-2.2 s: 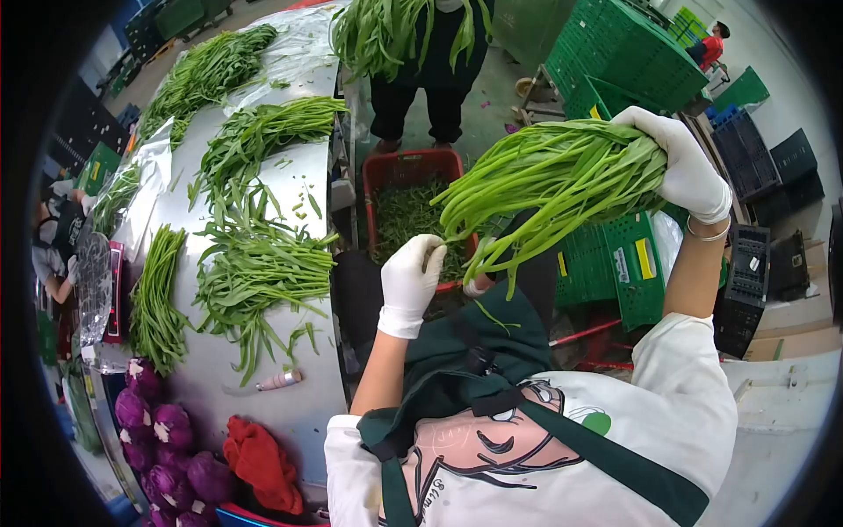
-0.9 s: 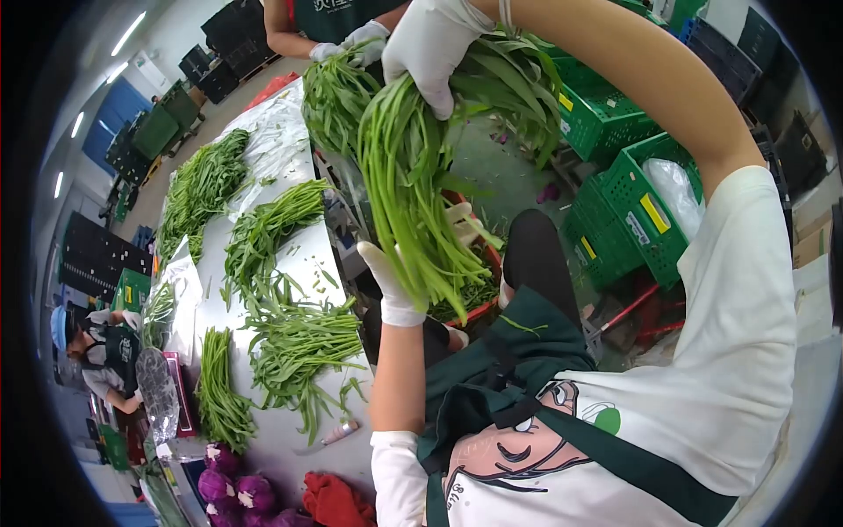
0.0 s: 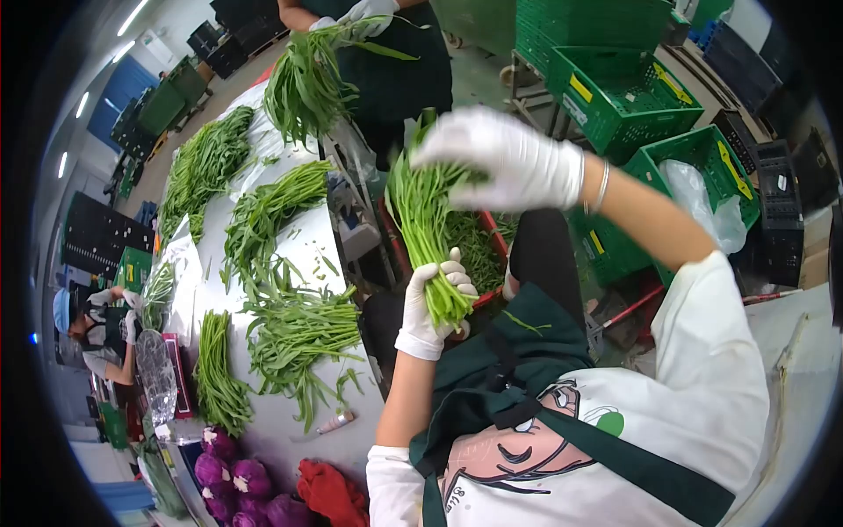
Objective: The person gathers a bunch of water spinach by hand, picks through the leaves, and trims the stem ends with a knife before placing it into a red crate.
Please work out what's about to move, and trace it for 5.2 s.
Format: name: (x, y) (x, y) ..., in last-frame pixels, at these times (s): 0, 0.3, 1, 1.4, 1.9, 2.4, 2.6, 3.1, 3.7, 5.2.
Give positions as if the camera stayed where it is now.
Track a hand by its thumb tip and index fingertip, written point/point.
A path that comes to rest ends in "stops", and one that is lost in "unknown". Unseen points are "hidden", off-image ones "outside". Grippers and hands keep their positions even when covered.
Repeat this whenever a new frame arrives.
bunch of water spinach: (425, 211) (434, 222) (414, 238) (415, 246) (425, 239) (420, 242) (420, 243) (418, 247) (418, 252) (401, 252)
left hand: (433, 266)/(452, 249) (440, 288)/(454, 272) (452, 295)/(445, 276) (442, 299)/(437, 273) (470, 299)/(451, 274) (455, 296)/(438, 274) (450, 297)/(433, 275) (450, 299)/(433, 277) (460, 298)/(442, 282) (432, 301)/(422, 278)
right hand: (458, 195)/(420, 165) (450, 242)/(442, 230) (438, 286)/(441, 266) (443, 266)/(442, 259) (445, 272)/(440, 251) (455, 271)/(443, 259) (470, 256)/(457, 257) (477, 258)/(460, 258) (461, 283)/(462, 282) (500, 222)/(487, 233)

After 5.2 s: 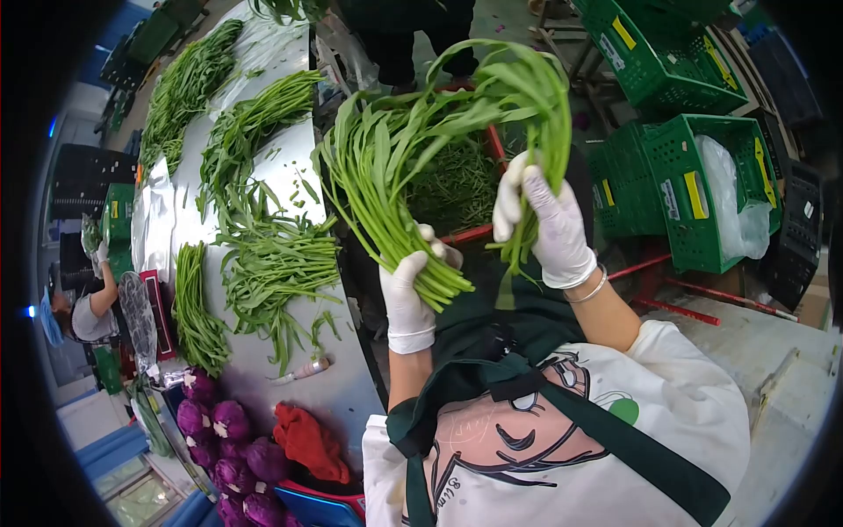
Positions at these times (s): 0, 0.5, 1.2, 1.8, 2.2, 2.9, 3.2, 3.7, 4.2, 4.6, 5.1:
bunch of water spinach: (389, 191) (411, 186) (416, 186) (415, 192) (386, 198) (384, 196) (413, 186) (408, 192) (403, 191) (403, 188) (410, 188)
left hand: (425, 255)/(415, 223) (450, 262)/(436, 226) (455, 257)/(439, 225) (430, 249)/(427, 225) (426, 246)/(415, 220) (427, 249)/(410, 217) (453, 254)/(435, 227) (443, 246)/(421, 233) (439, 246)/(417, 234) (446, 249)/(424, 233) (439, 248)/(427, 236)
right hand: (529, 172)/(509, 181) (437, 229)/(441, 226) (444, 243)/(450, 237) (449, 258)/(453, 248) (474, 194)/(474, 185) (495, 184)/(485, 180) (444, 230)/(443, 217) (452, 235)/(443, 221) (456, 235)/(444, 221) (452, 238)/(448, 224) (456, 242)/(454, 230)

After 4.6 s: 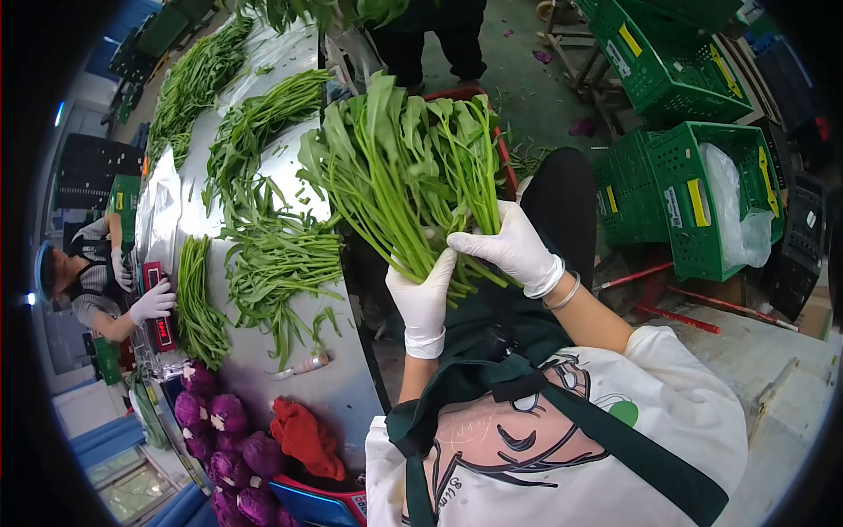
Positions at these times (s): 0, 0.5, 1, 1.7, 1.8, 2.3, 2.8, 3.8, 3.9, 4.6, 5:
bunch of water spinach: (408, 187) (415, 187) (402, 187) (404, 195) (403, 192) (395, 196) (412, 182) (339, 187) (305, 192) (499, 143) (374, 172)
left hand: (449, 248)/(427, 231) (442, 247)/(430, 235) (444, 246)/(418, 229) (438, 237)/(416, 223) (436, 235)/(413, 223) (434, 237)/(413, 227) (441, 235)/(410, 215) (373, 222)/(352, 218) (354, 219)/(334, 217) (401, 194)/(389, 183) (412, 242)/(405, 212)
right hand: (455, 237)/(451, 223) (459, 241)/(457, 230) (455, 238)/(446, 222) (448, 243)/(444, 228) (444, 242)/(443, 224) (454, 238)/(449, 218) (451, 231)/(447, 216) (474, 236)/(465, 234) (485, 222)/(475, 219) (497, 201)/(488, 198) (481, 223)/(474, 219)

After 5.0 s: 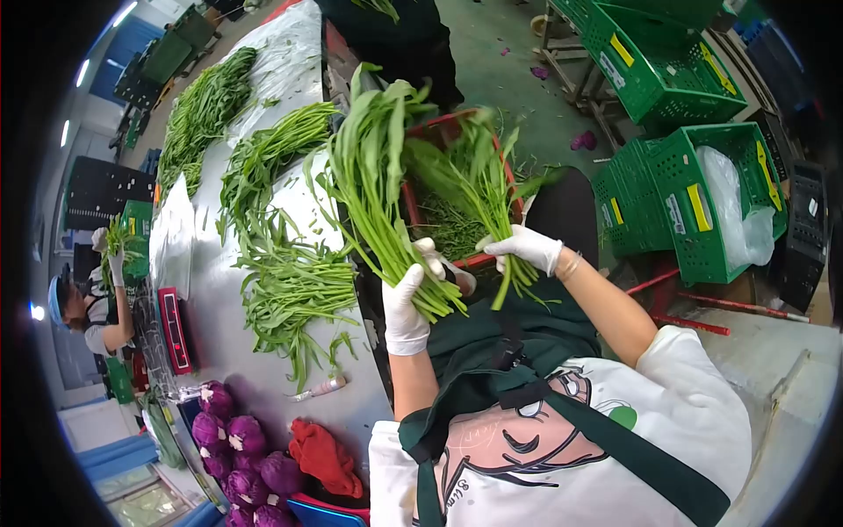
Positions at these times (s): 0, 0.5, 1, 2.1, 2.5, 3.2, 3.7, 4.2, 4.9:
bunch of water spinach: (382, 204) (429, 210) (379, 222) (439, 220) (448, 215) (509, 186) (578, 162) (531, 190) (512, 194)
left hand: (420, 270)/(413, 242) (449, 270)/(436, 242) (410, 282)/(416, 261) (453, 284)/(449, 259) (462, 279)/(449, 259) (335, 288)/(348, 263) (380, 243)/(381, 230) (483, 244)/(458, 214) (463, 243)/(461, 240)
right hand: (486, 246)/(479, 243) (445, 257)/(447, 243) (495, 208)/(496, 189) (471, 240)/(465, 223) (467, 255)/(459, 234) (520, 231)/(516, 214) (561, 197)/(559, 181) (511, 231)/(506, 209) (502, 241)/(501, 216)

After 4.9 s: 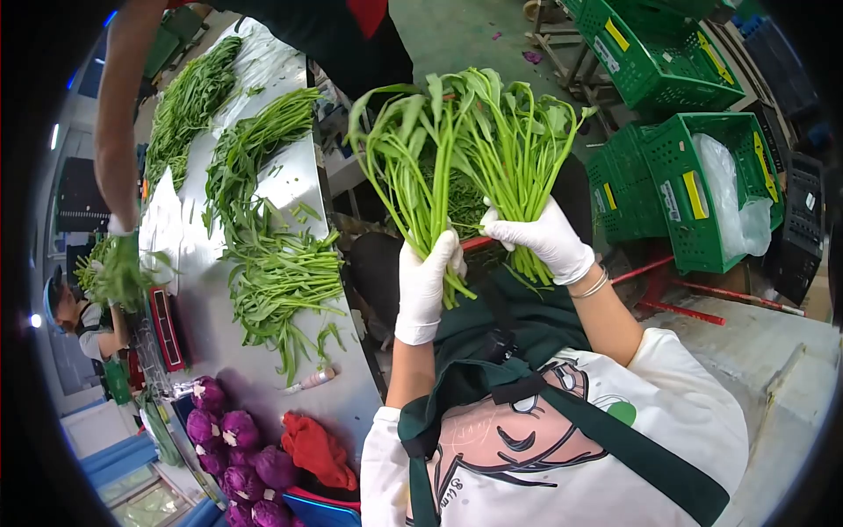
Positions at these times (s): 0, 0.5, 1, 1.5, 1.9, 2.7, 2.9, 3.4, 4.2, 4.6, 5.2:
bunch of water spinach: (501, 178) (510, 170) (469, 170) (566, 133) (540, 146) (463, 184) (463, 188) (466, 170) (452, 192) (452, 218) (455, 217)
left hand: (449, 230)/(447, 226) (420, 222)/(412, 213) (446, 231)/(432, 219) (372, 235)/(377, 217) (393, 238)/(399, 219) (411, 232)/(424, 220) (395, 232)/(411, 221) (435, 242)/(442, 236) (456, 241)/(440, 212) (450, 266)/(455, 242) (471, 272)/(478, 250)
right hand: (491, 228)/(490, 201) (481, 212)/(487, 184) (461, 227)/(464, 195) (544, 186)/(545, 170) (517, 198)/(521, 172) (442, 248)/(440, 218) (453, 246)/(454, 211) (443, 216)/(447, 188) (446, 233)/(444, 204) (469, 250)/(453, 224) (462, 259)/(448, 225)

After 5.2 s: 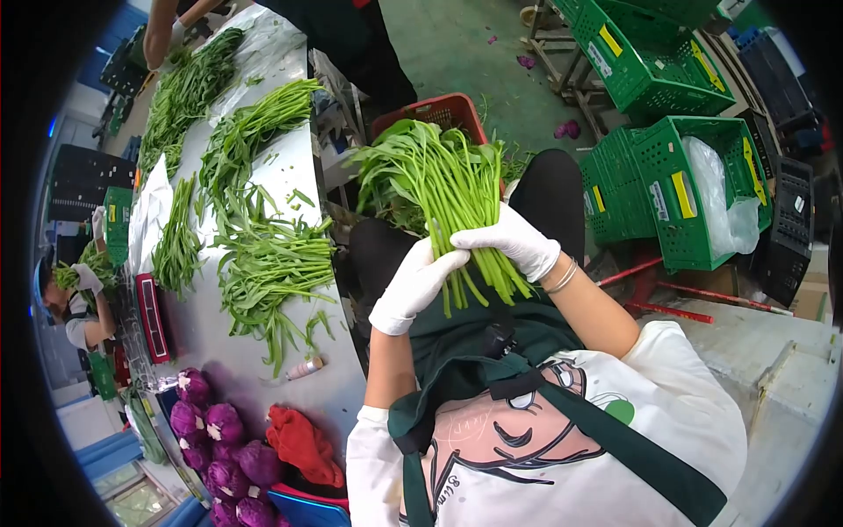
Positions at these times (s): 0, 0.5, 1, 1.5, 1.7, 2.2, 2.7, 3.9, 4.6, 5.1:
bunch of water spinach: (450, 200) (450, 202) (467, 175) (455, 172) (460, 167) (477, 177) (436, 175) (442, 180) (431, 181) (432, 182)
left hand: (465, 255)/(472, 234) (495, 256)/(486, 228) (473, 240)/(465, 222) (498, 269)/(479, 235) (497, 262)/(492, 257) (477, 245)/(497, 262) (463, 245)/(479, 247) (479, 248)/(486, 256) (482, 248)/(486, 251) (472, 244)/(483, 242)
right hand: (457, 239)/(443, 208) (455, 245)/(446, 218) (457, 223)/(458, 208) (462, 209)/(454, 212) (466, 214)/(456, 209) (468, 211)/(462, 211) (457, 212)/(471, 222) (481, 238)/(475, 222) (457, 221)/(457, 209) (480, 205)/(477, 200)

